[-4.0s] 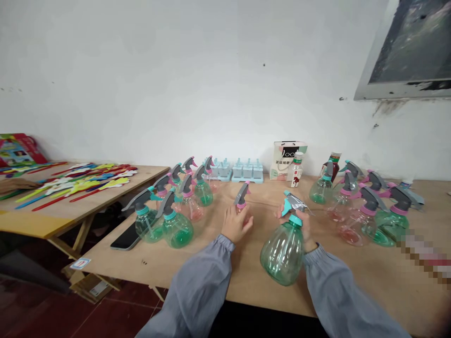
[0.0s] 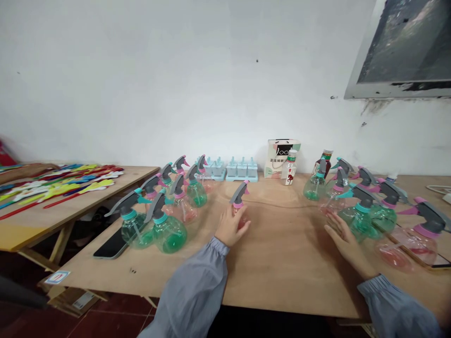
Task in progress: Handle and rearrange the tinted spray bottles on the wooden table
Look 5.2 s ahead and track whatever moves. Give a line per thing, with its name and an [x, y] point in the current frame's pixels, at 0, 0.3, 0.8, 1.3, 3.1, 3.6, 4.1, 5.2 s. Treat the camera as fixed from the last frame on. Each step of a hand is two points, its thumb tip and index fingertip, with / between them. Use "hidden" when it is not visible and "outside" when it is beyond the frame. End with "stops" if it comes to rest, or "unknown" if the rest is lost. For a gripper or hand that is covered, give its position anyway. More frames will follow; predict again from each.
pink spray bottle: [237, 213] [256, 223] [276, 225] [275, 236] [300, 249] [375, 254] [370, 248] [370, 248]
green spray bottle: [169, 231] [169, 231] [169, 231] [224, 232] [244, 212] [244, 212] [252, 216] [277, 234]
pink spray bottle: [184, 206] [184, 206] [184, 206] [184, 206] [184, 206] [184, 206] [184, 206] [221, 205]
left hand: [247, 222]/[248, 207] [261, 239]/[269, 217] [200, 218]/[190, 207] [225, 215]/[217, 210] [251, 210]/[243, 198] [251, 209]/[243, 198] [253, 212]/[250, 201] [229, 204]/[219, 197]
right hand: [327, 226]/[329, 212] [285, 223]/[289, 207] [276, 200]/[275, 190] [284, 195]/[276, 196] [309, 211]/[305, 212] [383, 221]/[417, 220] [333, 223]/[338, 219] [292, 198]/[273, 201]

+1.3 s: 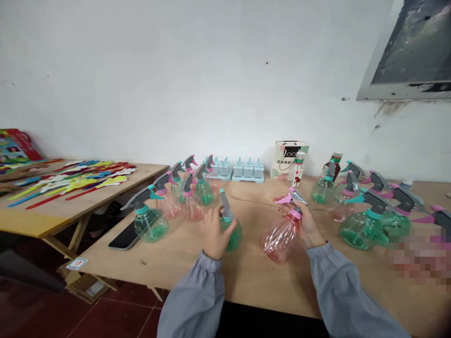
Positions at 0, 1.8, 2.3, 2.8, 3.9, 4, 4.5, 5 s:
pink spray bottle: [282, 237] [306, 250] [386, 261] [380, 254] stops
green spray bottle: [230, 230] [250, 212] [250, 212] [257, 216] [283, 235] [284, 236] [281, 237] hidden
pink spray bottle: [191, 205] [191, 205] [191, 205] [191, 205] [227, 204] [229, 206] stops
left hand: [232, 214]/[224, 209] [257, 210]/[249, 198] [257, 210]/[249, 198] [259, 213]/[256, 201] [235, 204]/[226, 197] [236, 204]/[227, 197] stops
right hand: [291, 197]/[283, 197] [317, 214]/[313, 214] [396, 228]/[434, 228] [342, 227]/[347, 223] [299, 200]/[279, 202] stops

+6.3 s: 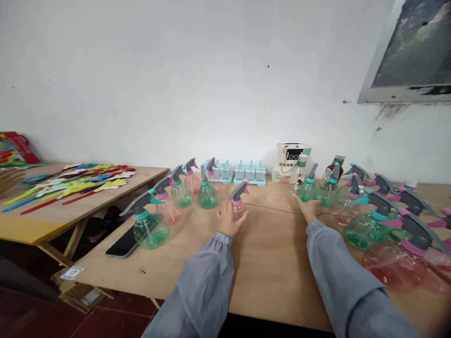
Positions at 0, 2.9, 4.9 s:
pink spray bottle: [237, 211] [297, 237] [320, 204]
green spray bottle: [206, 193] [244, 218] [272, 235]
left hand: [245, 211]/[236, 201] [250, 226]/[239, 207] [224, 182]/[221, 175]
right hand: [293, 193]/[316, 199] [311, 200]/[297, 204] [272, 220]/[274, 202]

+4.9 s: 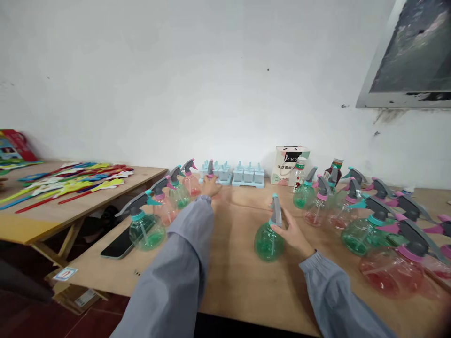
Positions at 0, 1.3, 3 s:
green spray bottle: [269, 238] [284, 256] [333, 233]
pink spray bottle: [210, 183] [230, 224] [236, 226]
left hand: [222, 184]/[220, 177] [239, 229]/[239, 216] [246, 236]/[247, 220]
right hand: [270, 224]/[271, 205] [297, 213]/[275, 209] [297, 234]/[301, 219]

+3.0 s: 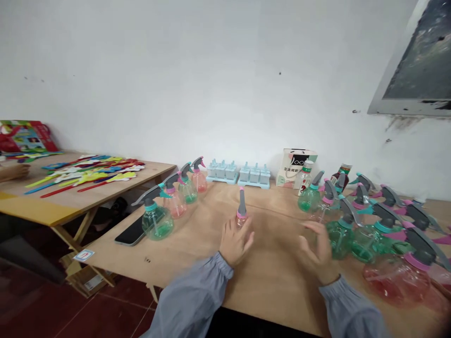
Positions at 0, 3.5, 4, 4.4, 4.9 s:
pink spray bottle: [242, 223] hidden [357, 269] stops
green spray bottle: [157, 221] [236, 215] [245, 218] [256, 227] [262, 235]
pink spray bottle: [173, 200] [173, 200] [173, 200] [173, 200] [199, 202]
left hand: [251, 234]/[252, 218] [239, 213]/[234, 200] [242, 217]/[240, 204] [225, 210]/[217, 195] [211, 206]/[194, 199]

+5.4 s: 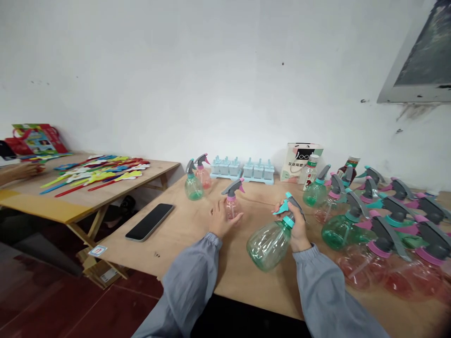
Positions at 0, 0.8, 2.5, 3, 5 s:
green spray bottle: [270, 242] [270, 246] [294, 194] stops
pink spray bottle: [231, 207] [230, 207] [237, 209] [271, 228] [276, 253]
green spray bottle: [193, 186] [193, 186] [193, 186] [193, 186] [236, 220]
left hand: [239, 213]/[226, 199] [240, 213]/[227, 199] [245, 217]/[235, 199] [243, 210]/[232, 195] [239, 216]/[232, 209]
right hand: [286, 202]/[281, 205] [289, 201]/[280, 206] [281, 203]/[298, 202] [269, 209]/[281, 198] [284, 212]/[274, 211]

